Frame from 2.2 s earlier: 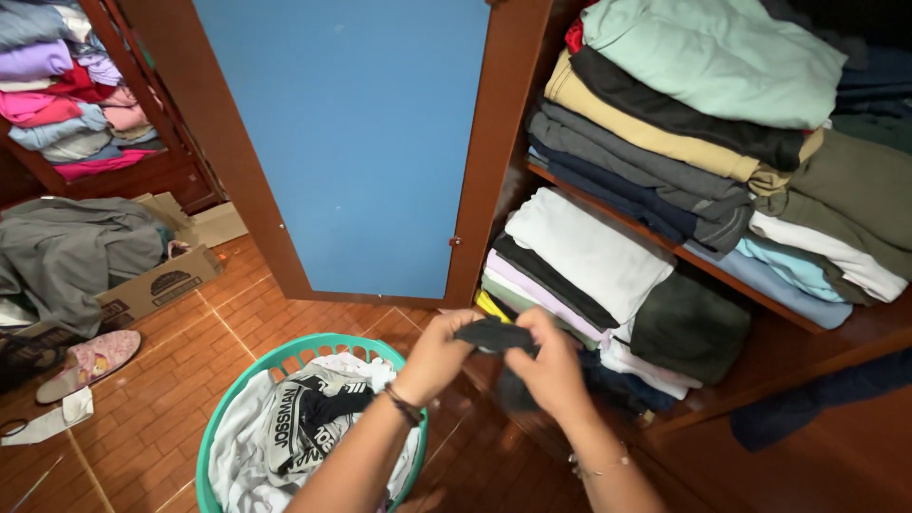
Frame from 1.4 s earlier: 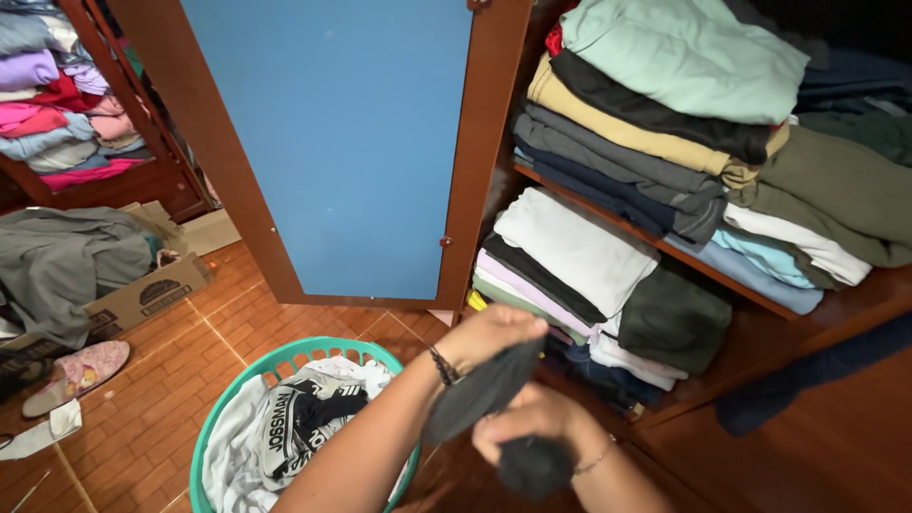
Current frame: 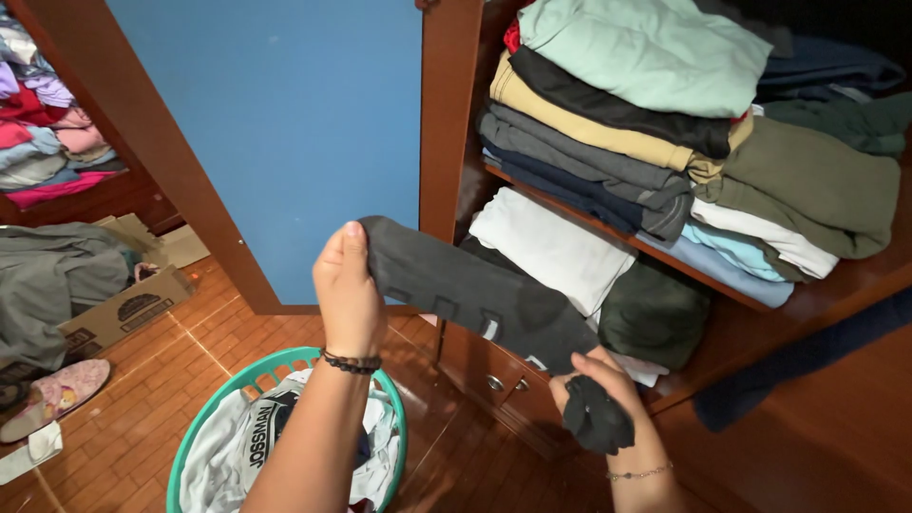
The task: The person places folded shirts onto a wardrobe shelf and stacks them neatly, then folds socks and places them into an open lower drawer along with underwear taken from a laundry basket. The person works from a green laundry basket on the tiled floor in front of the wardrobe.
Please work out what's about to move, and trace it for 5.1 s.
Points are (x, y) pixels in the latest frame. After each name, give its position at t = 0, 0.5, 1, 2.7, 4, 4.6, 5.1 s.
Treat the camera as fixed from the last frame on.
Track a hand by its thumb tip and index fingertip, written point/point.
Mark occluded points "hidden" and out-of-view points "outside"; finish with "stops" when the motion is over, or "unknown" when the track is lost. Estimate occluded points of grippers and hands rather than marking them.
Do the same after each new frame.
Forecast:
dark gray sock with white marks: (470, 292) (440, 285) (515, 351) (455, 318) (375, 477) stops
dark gray sock: (597, 416) (546, 364) hidden hidden (345, 480) stops
light gray boxer briefs: (266, 430) (266, 430) (266, 430) (266, 430) (255, 448) (273, 410) outside
left hand: (352, 229)/(383, 234) (425, 257)/(439, 267) (518, 337)/(511, 284) (353, 376)/(356, 370) (330, 428)/(291, 410) (241, 382)/(238, 378) (450, 306)/(446, 320)
right hand: (577, 356)/(583, 370) (566, 321)/(543, 321) (530, 341)/(529, 305) (473, 343)/(473, 297) (407, 493)/(400, 474) (425, 450)/(413, 432) (469, 304)/(446, 269)

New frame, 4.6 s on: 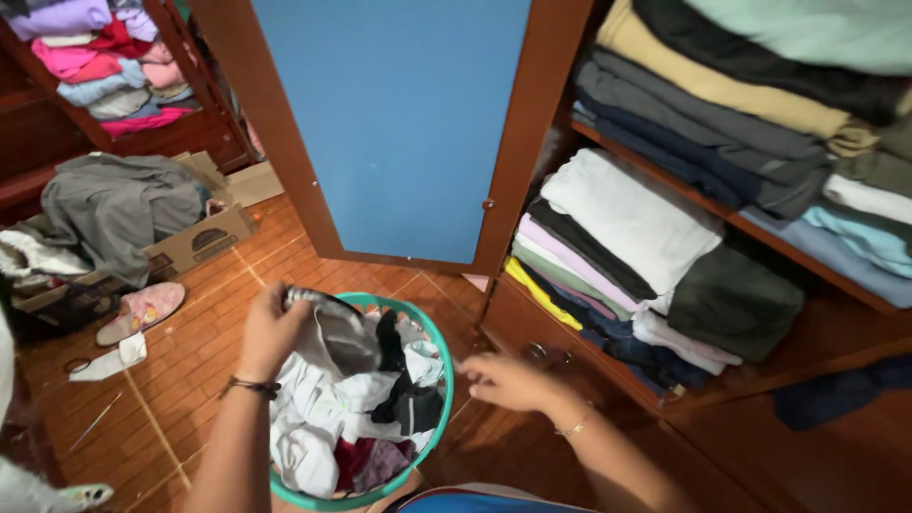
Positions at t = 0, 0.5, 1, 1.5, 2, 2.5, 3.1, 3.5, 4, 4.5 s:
light gray boxer briefs: (339, 332) (524, 358) (627, 317) (680, 288) (732, 221) (686, 268) (737, 229) (619, 289) (595, 315) (582, 421)
left hand: (307, 305)/(304, 301) (550, 238)/(540, 254) (611, 241)/(595, 234) (481, 153)/(480, 140) (463, 21)/(436, 2) (597, 39)/(583, 6) (647, 239)/(645, 189) (592, 167)/(614, 189) (597, 232)/(579, 229) (608, 421)/(611, 332)
right hand: (473, 392)/(462, 374) (572, 237)/(547, 200) (694, 228)/(696, 229) (904, 247)/(901, 240) outside (878, 126)/(908, 126) (840, 114)/outside (698, 274)/(700, 211) (634, 365)/(631, 344) (610, 409)/(587, 392)

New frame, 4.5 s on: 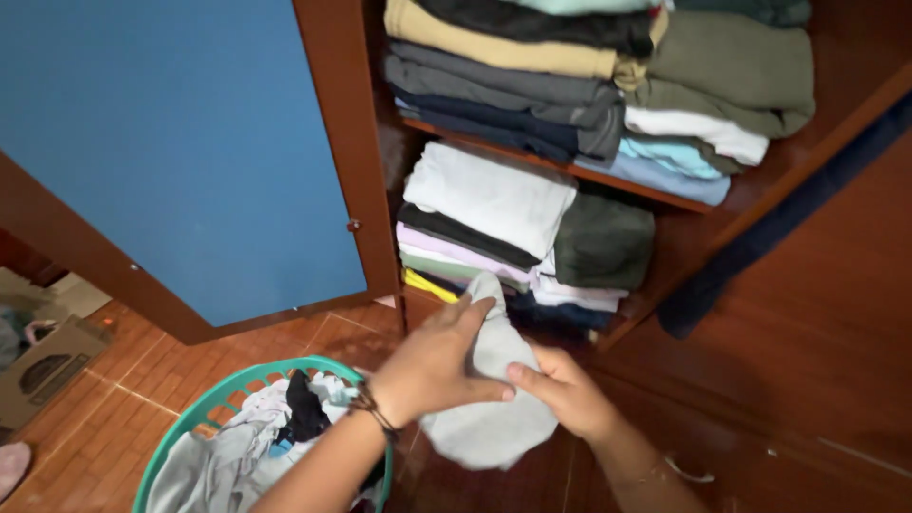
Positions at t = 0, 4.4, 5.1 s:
light gray boxer briefs: (487, 392) (471, 461) (500, 501)
left hand: (507, 382)/(486, 299) (450, 433)/(440, 415) (475, 467)/(470, 440)
right hand: (516, 369)/(495, 362) outside (503, 498)/(485, 497)

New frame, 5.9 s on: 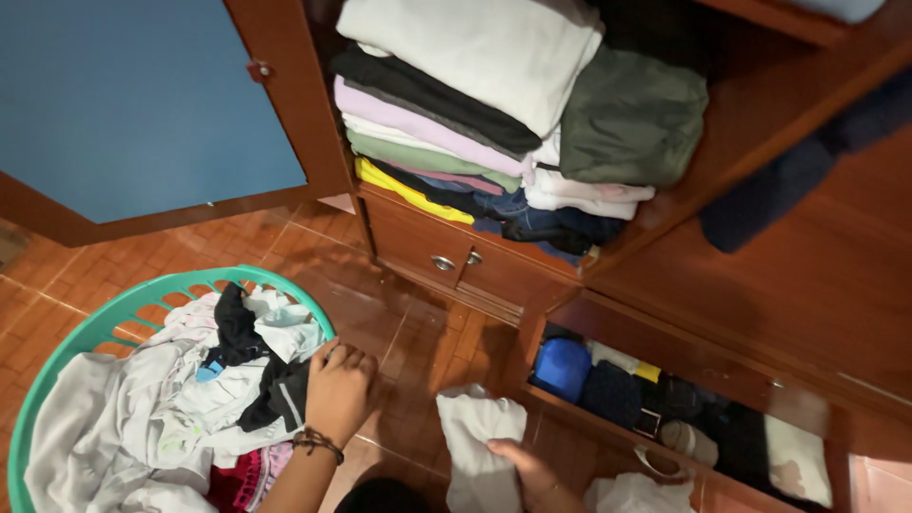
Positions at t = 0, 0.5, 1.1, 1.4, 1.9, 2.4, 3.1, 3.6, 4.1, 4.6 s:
light gray boxer briefs: (480, 449) (503, 471) (621, 490) (720, 413) (708, 397) (711, 414) stops
pair of navy socks: (237, 326) (237, 326) (237, 326) (237, 326) (237, 326) (237, 326) (237, 326) (237, 326) (247, 326) (252, 355)
left hand: (382, 380)/(372, 367) (374, 370)/(367, 369) (508, 433)/(510, 425) (546, 445)/(545, 444) (535, 462)/(531, 459) (527, 441)/(533, 435) (404, 387)/(394, 372) (324, 404)/(316, 382) (258, 332)/(258, 322) (301, 388)/(277, 372)
right hand: (494, 442)/(476, 442) (514, 461)/(502, 459) (624, 490)/(621, 480) (725, 453)/(739, 429) (652, 384)/(672, 366) (649, 415)/(672, 393) (592, 478)/(595, 466) outside/(505, 511) (466, 497)/(466, 495) (451, 512)/(455, 510)

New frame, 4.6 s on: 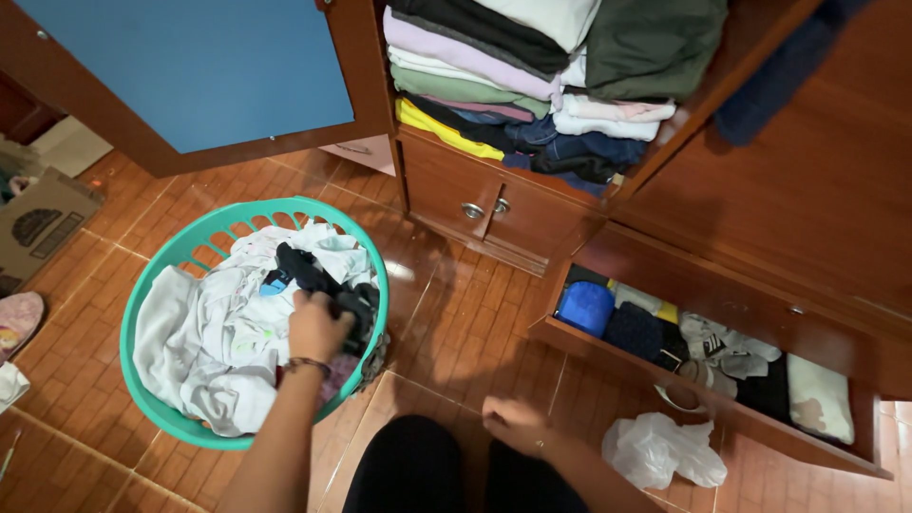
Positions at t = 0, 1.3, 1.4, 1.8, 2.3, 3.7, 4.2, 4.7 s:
pair of navy socks: (309, 278) (282, 321) (306, 309) (290, 284) (437, 267) (562, 309) (559, 287) (582, 294)
left hand: (348, 317)/(326, 303) (322, 326)/(313, 323) (291, 311)/(294, 316) (266, 273)/(297, 259) (348, 215)/(388, 219) (544, 265)/(536, 258) (531, 244)/(546, 258) (561, 253)/(567, 266)
right hand: (486, 423)/(489, 421) (356, 352)/(348, 314) (359, 349)/(355, 315) (364, 295)/(336, 239) (535, 263)/(518, 248) (606, 275)/(589, 253) (578, 282)/(568, 258) (578, 277)/(575, 242)

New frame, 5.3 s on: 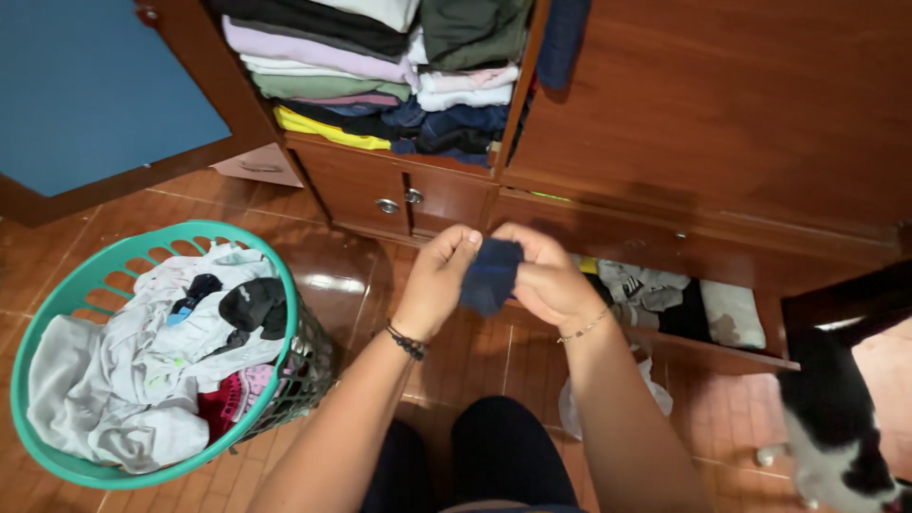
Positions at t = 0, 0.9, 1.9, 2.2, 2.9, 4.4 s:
dark gray sock with white marks: (255, 305) (255, 305) (255, 305) (275, 308) (228, 303) (465, 337)
pair of navy socks: (490, 275) (503, 338) (534, 269) stops
left hand: (476, 236)/(481, 256) (497, 295)/(493, 299) (297, 288)/(300, 285) (289, 332)/(283, 289) (215, 289)/(240, 280) (468, 316)/(474, 321)
right hand: (500, 266)/(494, 249) (500, 342)/(494, 321) (401, 318)/(404, 321) (340, 340)/(344, 339) (266, 345)/(275, 262) (519, 296)/(510, 284)

